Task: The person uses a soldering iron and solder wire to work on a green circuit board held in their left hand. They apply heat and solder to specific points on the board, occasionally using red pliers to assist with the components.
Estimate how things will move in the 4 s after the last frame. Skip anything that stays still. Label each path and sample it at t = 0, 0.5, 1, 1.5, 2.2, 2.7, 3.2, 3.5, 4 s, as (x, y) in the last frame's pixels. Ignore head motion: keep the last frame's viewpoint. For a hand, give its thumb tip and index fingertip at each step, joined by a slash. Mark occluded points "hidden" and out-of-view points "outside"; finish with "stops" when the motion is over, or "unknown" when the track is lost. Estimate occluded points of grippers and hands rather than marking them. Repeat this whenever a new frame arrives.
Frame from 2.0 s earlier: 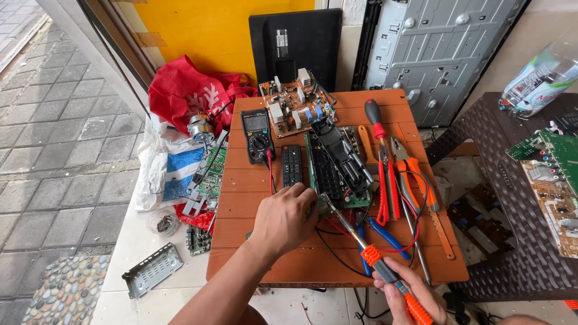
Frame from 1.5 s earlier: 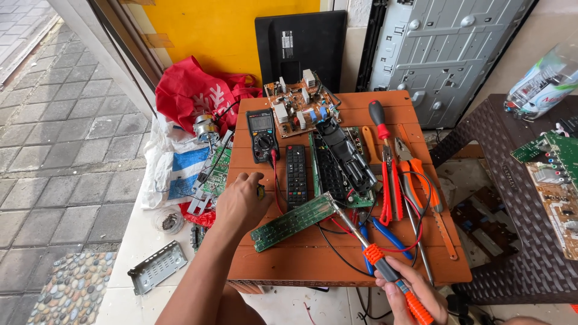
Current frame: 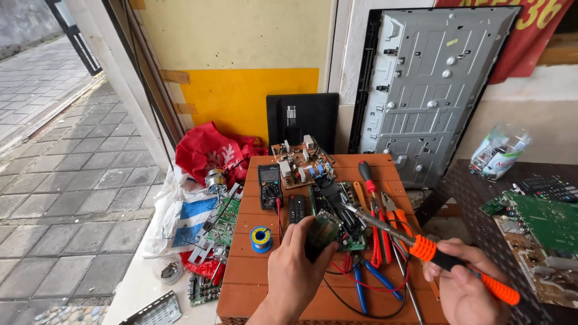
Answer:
orange soldering iron: (424, 248) (407, 250) (401, 251) (397, 250) (400, 250) (395, 252) stops
right hand: (460, 268)/(446, 247) (440, 265)/(423, 247) (431, 268)/(416, 248) (425, 267)/(411, 249) (426, 270)/(415, 250) (422, 270)/(411, 251) (423, 270)/(412, 250) (425, 271)/(414, 250) (422, 272)/(411, 254)

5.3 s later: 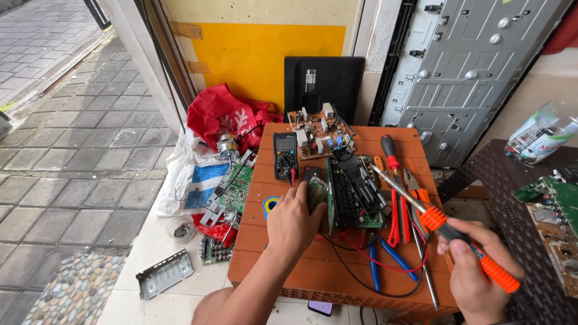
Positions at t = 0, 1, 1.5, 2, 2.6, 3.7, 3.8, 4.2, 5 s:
orange soldering iron: (433, 218) (475, 203) (447, 207) (417, 215) (319, 137) (370, 212) (373, 210) (387, 206) (381, 225)
long narrow green circuit board: (316, 194) (313, 202) (309, 208) (298, 218) stops
blue solder wire spool: (270, 207) (270, 207) (270, 207) (271, 206) (285, 250) (341, 239) (340, 238) (359, 252) (351, 239)
left hand: (324, 205)/(305, 187) (328, 220)/(316, 208) (318, 224)/(308, 214) (288, 209)/(263, 195) (292, 260)/(278, 250) (347, 245)/(336, 231) (343, 246)/(336, 231) (362, 258)/(363, 245) (360, 249)/(349, 238)
right hand: (457, 240)/(453, 221) (497, 218)/(495, 206) (464, 222)/(462, 208) (433, 231)/(429, 216) (340, 155)/(341, 132) (369, 239)/(368, 225) (373, 236)/(371, 223) (384, 234)/(388, 220) (364, 244)/(374, 239)

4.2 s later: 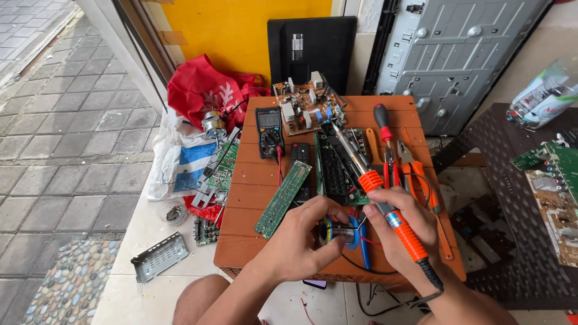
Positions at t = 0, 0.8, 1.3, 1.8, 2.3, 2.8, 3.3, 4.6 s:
orange soldering iron: (371, 181) (362, 203) (372, 187) (364, 181) (362, 183) (354, 187) (373, 174) (416, 167)
long narrow green circuit board: (283, 199) (283, 199) (283, 199) (283, 199) (283, 199) (283, 199) (283, 199) (295, 182)
blue solder wire spool: (340, 232) (330, 219) (332, 221) (339, 219) (340, 223) (341, 225) (305, 232) hidden
left hand: (342, 239)/(345, 224) (341, 230)/(329, 219) (331, 239)/(346, 230) (346, 247)/(350, 244) (341, 239)/(350, 230) (337, 247)/(347, 235) (304, 248)/(315, 203) (296, 199)/(278, 193)
right hand: (368, 211)/(372, 196) (345, 223)/(354, 219) (368, 231)/(372, 205) (355, 221)/(363, 195) (350, 226)/(355, 197) (354, 217)/(349, 196) (374, 200)/(378, 184) (402, 202)/(413, 180)

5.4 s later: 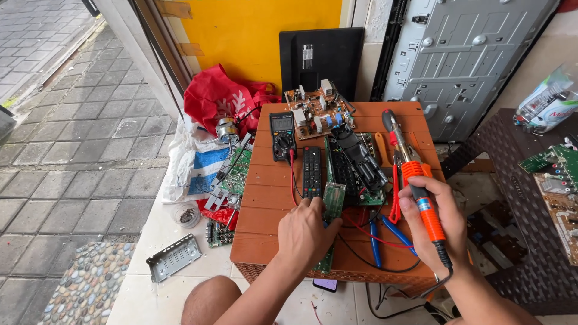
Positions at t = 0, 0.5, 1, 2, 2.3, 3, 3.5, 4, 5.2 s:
orange soldering iron: (412, 172) (417, 178) (415, 187) (410, 195) (405, 199) (401, 201) (401, 201) (401, 202) (408, 199)
long narrow green circuit board: (331, 217) (327, 227) (327, 226) (334, 233) stops
blue solder wire spool: hidden (304, 194) (307, 197) (313, 204) hidden hidden hidden hidden hidden
left hand: (340, 221)/(320, 217) (312, 190)/(316, 189) (322, 212)/(316, 208) (320, 197)/(323, 197) stops
right hand: (406, 203)/(412, 182) (443, 186)/(432, 181) (443, 186)/(430, 186) (437, 192)/(427, 194) (429, 193)/(416, 194) (423, 195)/(411, 196) (424, 195)/(412, 195) (424, 194)/(412, 194) (432, 203)/(424, 198)

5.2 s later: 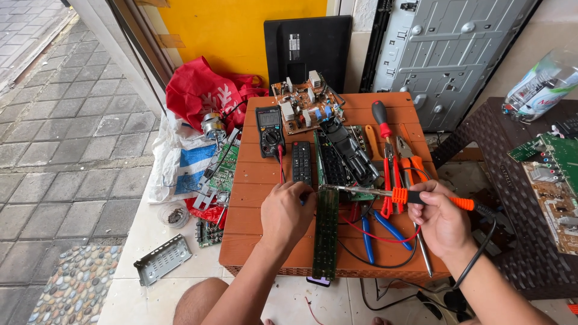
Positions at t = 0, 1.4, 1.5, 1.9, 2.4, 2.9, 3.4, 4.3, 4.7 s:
right hand: (424, 198)/(416, 193) (416, 196)/(405, 192) (416, 196)/(405, 192) (414, 197)/(403, 192) (413, 197)/(402, 193) (412, 197)/(402, 193) (412, 197)/(401, 193) stops

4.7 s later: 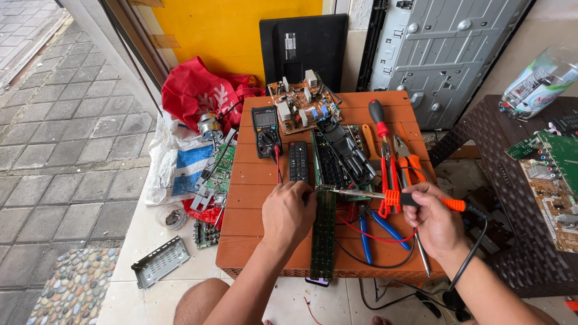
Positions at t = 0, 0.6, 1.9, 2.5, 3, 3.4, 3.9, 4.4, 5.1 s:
orange soldering iron: (393, 197) (394, 197) (392, 197) (391, 197) (400, 191) (488, 162) (501, 152) (431, 183) (417, 192)
long narrow green circuit board: (323, 232) (323, 232) (323, 232) (323, 232) (323, 232) (332, 231) (327, 211) (329, 220) (327, 230)
left hand: (312, 197)/(310, 197) (314, 198)/(312, 197) (314, 197)/(313, 196) (311, 194)/(308, 193) (280, 190)/(265, 181) (351, 225)/(319, 203) (337, 219)/(310, 182) (335, 197)/(345, 201) (310, 180)/(353, 210)
right hand: (415, 195)/(403, 192) (415, 196)/(404, 193) (415, 195)/(403, 193) (414, 196)/(403, 193) (424, 188)/(413, 186) (524, 172)/(510, 171) (531, 158)/(517, 155) (464, 186)/(451, 184) (448, 189)/(431, 190)

